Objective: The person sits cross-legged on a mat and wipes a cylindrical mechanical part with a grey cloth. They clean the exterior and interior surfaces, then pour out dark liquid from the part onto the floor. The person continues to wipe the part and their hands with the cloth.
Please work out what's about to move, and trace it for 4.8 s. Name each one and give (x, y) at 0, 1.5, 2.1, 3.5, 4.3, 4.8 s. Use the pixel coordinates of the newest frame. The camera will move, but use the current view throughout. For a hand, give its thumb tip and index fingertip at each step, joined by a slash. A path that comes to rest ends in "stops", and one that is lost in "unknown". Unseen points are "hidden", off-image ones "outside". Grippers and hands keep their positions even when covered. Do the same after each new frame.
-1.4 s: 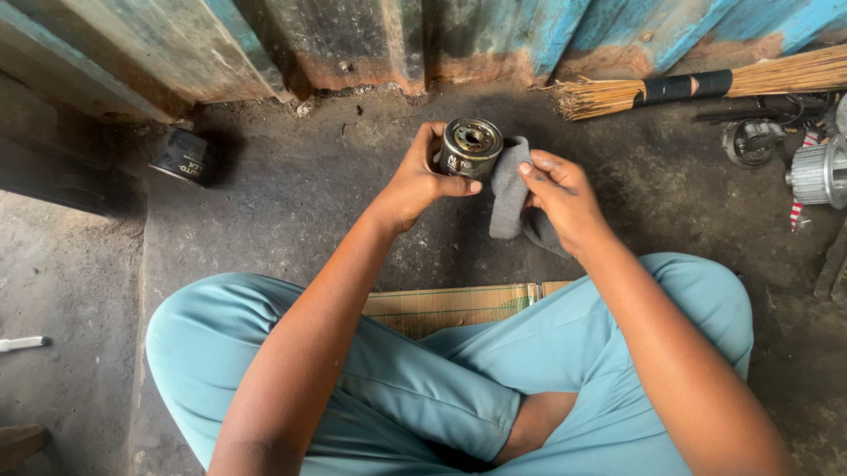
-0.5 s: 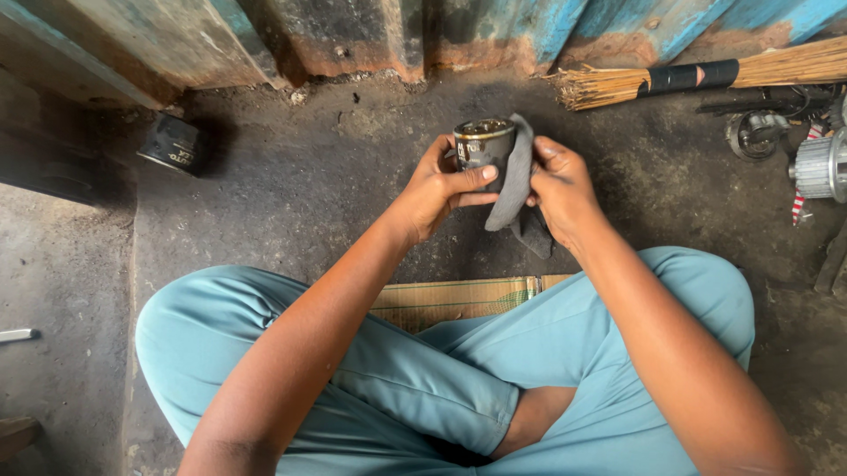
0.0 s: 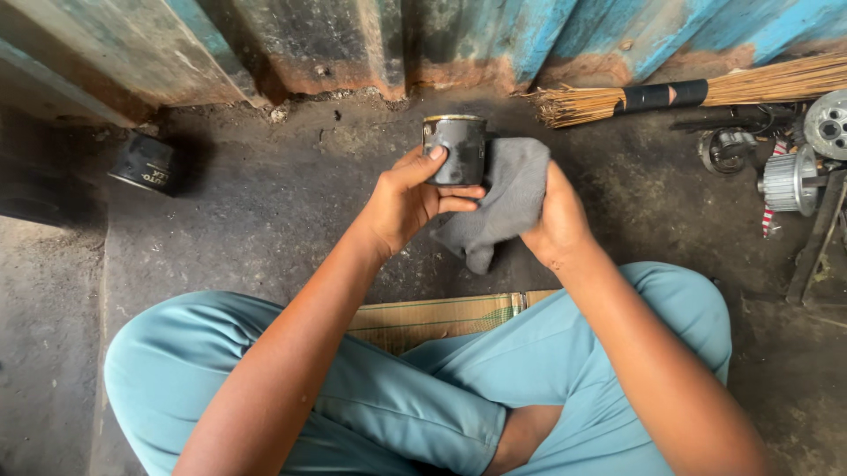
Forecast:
black cylindrical oil filter: (454, 149) (454, 154) (446, 154) (478, 162) (464, 166) (444, 162)
grey cloth: (503, 201) (474, 235) (467, 235) (476, 229) (493, 185) (469, 212)
left hand: (440, 144)/(464, 145) (471, 184)/(436, 123) (462, 181)/(423, 126) (481, 174)/(482, 160) (479, 183)/(453, 151) (462, 176)/(442, 153)
right hand: (539, 155)/(505, 149) (493, 202)/(480, 179) (485, 222)/(470, 183) (512, 173)/(485, 160) (509, 168)/(483, 164) (483, 208)/(467, 199)

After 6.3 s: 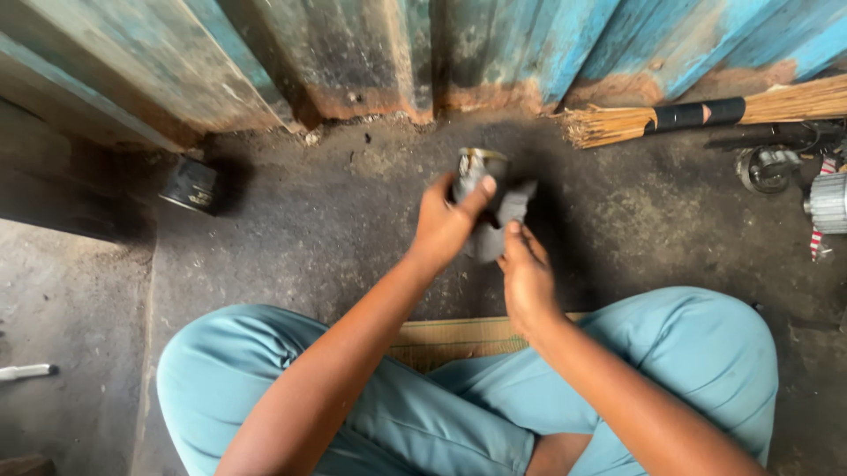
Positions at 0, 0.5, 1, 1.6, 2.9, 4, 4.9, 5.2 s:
black cylindrical oil filter: (480, 177) (479, 165) (451, 160) (465, 162) (456, 168) (446, 176) (462, 159) (458, 159)
grey cloth: (503, 219) (511, 172) (527, 211) (476, 195) (466, 195) (470, 199) (486, 210) (485, 211)
left hand: (491, 181)/(473, 177) (469, 167)/(478, 182) (419, 139)/(469, 172) (457, 163)/(463, 178) (434, 169)/(457, 182) (423, 162)/(452, 183) (442, 150)/(467, 164) (453, 155)/(437, 161)
right hand: (516, 225)/(503, 216) (506, 196)/(486, 191) (581, 175)/(551, 164) (480, 225)/(475, 195) (456, 246)/(456, 223) (474, 220)/(464, 215) (520, 195)/(489, 214) (511, 201)/(503, 223)

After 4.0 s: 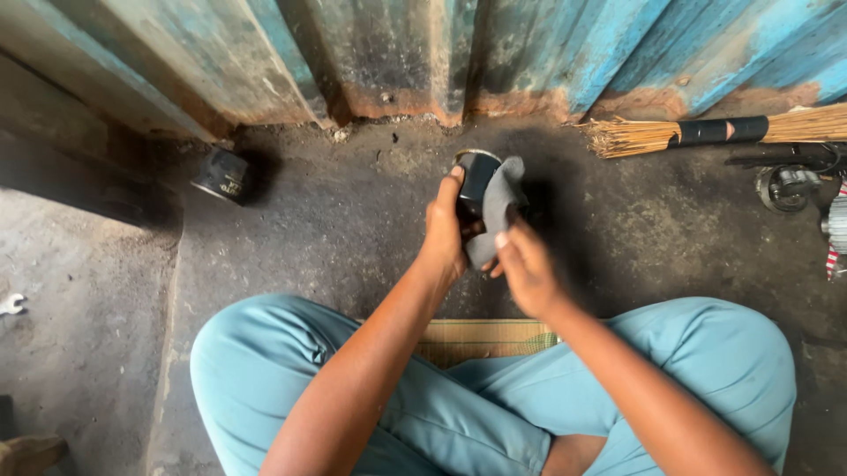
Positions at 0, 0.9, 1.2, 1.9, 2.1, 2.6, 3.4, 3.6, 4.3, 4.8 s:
black cylindrical oil filter: (476, 182) (494, 167) (487, 166) (493, 176) (497, 178) (505, 177) (505, 152) (514, 156) (505, 167) (505, 171)
grey cloth: (499, 206) (515, 219) (512, 220) (533, 205) (525, 213) (501, 233) (544, 174) (557, 174) (545, 176) (542, 164)
left hand: (455, 168)/(481, 190) (477, 158)/(497, 172) (485, 163)/(465, 167) (516, 190)/(475, 173) (517, 194)/(475, 170) (506, 180)/(496, 182) (519, 174)/(500, 156) (535, 186)/(512, 153) (519, 184)/(504, 179) (528, 192)/(493, 181)
right hand: (503, 228)/(491, 222) (550, 206)/(518, 223) (539, 211)/(530, 232) (562, 205)/(543, 231) (543, 214)/(530, 241) (504, 241)/(489, 254) (531, 222)/(522, 205) (551, 216)/(539, 186) (562, 199)/(552, 203) (561, 187)/(550, 207)

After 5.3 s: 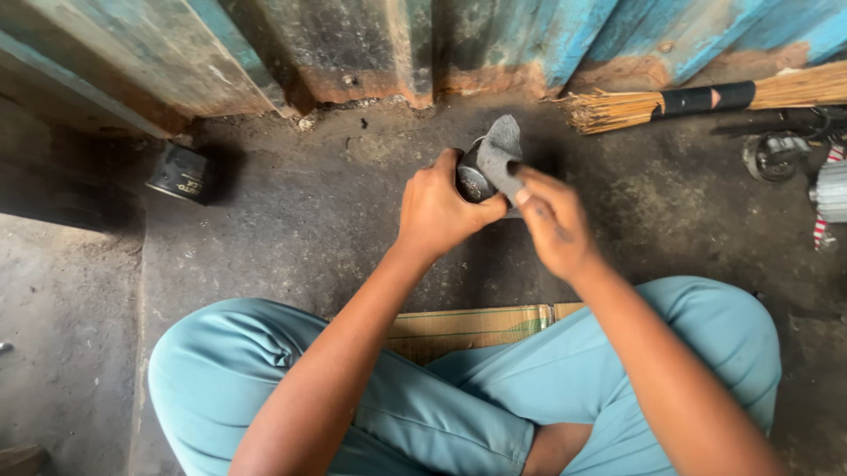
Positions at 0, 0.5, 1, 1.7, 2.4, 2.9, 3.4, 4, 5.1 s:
black cylindrical oil filter: (478, 172) (472, 167) (479, 167) (468, 166) (490, 168) (499, 176) (484, 167) (449, 143) (481, 152)
grey cloth: (502, 159) (496, 155) (506, 149) (508, 167) (514, 148) (525, 154) (521, 160) (532, 176) (549, 167)
left hand: (502, 196)/(465, 169) (511, 199)/(456, 169) (506, 191)/(466, 168) (495, 188)/(453, 168) (516, 202)/(467, 149) (517, 207)/(473, 147) (507, 198)/(461, 147) (462, 157)/(436, 155) (459, 150)/(475, 173)
right hand: (523, 187)/(514, 190) (512, 193)/(512, 190) (521, 195)/(506, 180) (537, 187)/(527, 205) (532, 199)/(521, 192) (536, 193)/(528, 186) (531, 208)/(525, 213) (581, 170)/(576, 191) (594, 199)/(578, 200)

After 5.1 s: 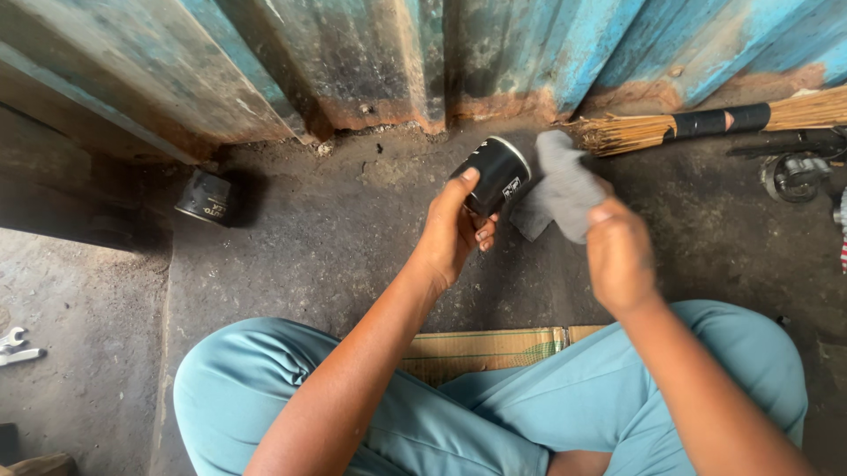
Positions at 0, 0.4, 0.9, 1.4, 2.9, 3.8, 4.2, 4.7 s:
black cylindrical oil filter: (492, 175) (491, 215) (520, 247) (526, 242) (487, 185) (467, 178) (519, 191) (534, 200)
grey cloth: (560, 189) (517, 199) (515, 214) (527, 220) (544, 229) (516, 237) (545, 235) (564, 235)
left hand: (470, 173)/(486, 195) (514, 214)/(503, 205) (527, 270)/(498, 218) (524, 271)/(506, 203) (468, 179)/(472, 195) (420, 171)/(475, 199) (525, 213)/(507, 184) (548, 249)/(492, 192)
right hand: (605, 222)/(589, 222) (532, 218)/(515, 188) (529, 222)/(514, 204) (535, 212)/(515, 186) (596, 200)/(581, 204) (536, 233)/(514, 200) (538, 218)/(532, 184) (577, 221)/(542, 183)

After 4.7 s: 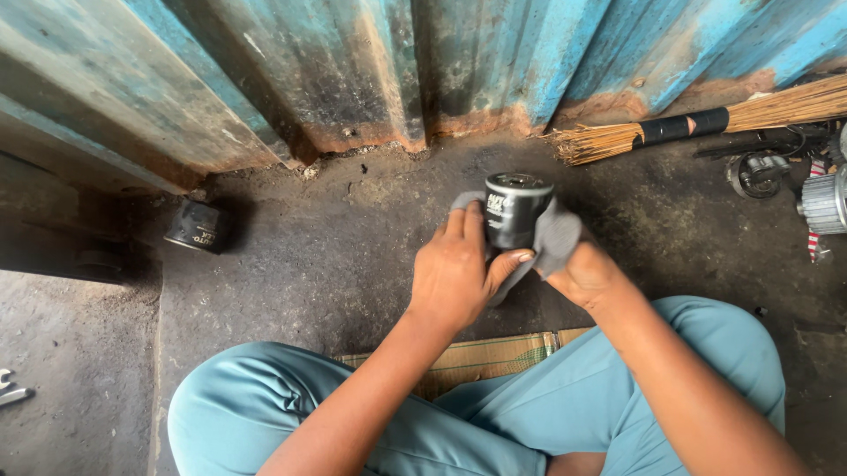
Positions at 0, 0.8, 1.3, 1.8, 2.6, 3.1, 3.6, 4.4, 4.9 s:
black cylindrical oil filter: (515, 210) (531, 198) (521, 206) (528, 216) (509, 211) (511, 204) (504, 199) (508, 208) (452, 213)
grey cloth: (545, 242) (515, 242) (523, 246) (517, 259) (522, 234) (523, 229) (521, 221) (540, 216) (592, 200)
left hand: (531, 257)/(474, 205) (447, 187)/(471, 199) (498, 230)/(490, 195) (483, 216)/(486, 202) (500, 228)/(482, 195) (498, 217)/(487, 184) (486, 212)/(487, 188) (522, 232)/(490, 200) (469, 228)/(434, 211)
right hand: (557, 228)/(521, 194) (573, 202)/(542, 190) (540, 240)/(524, 193) (537, 219)/(536, 197) (547, 204)/(534, 192) (550, 189)/(534, 186) (548, 192)/(535, 191) (557, 196)/(534, 191) (660, 169)/(630, 151)

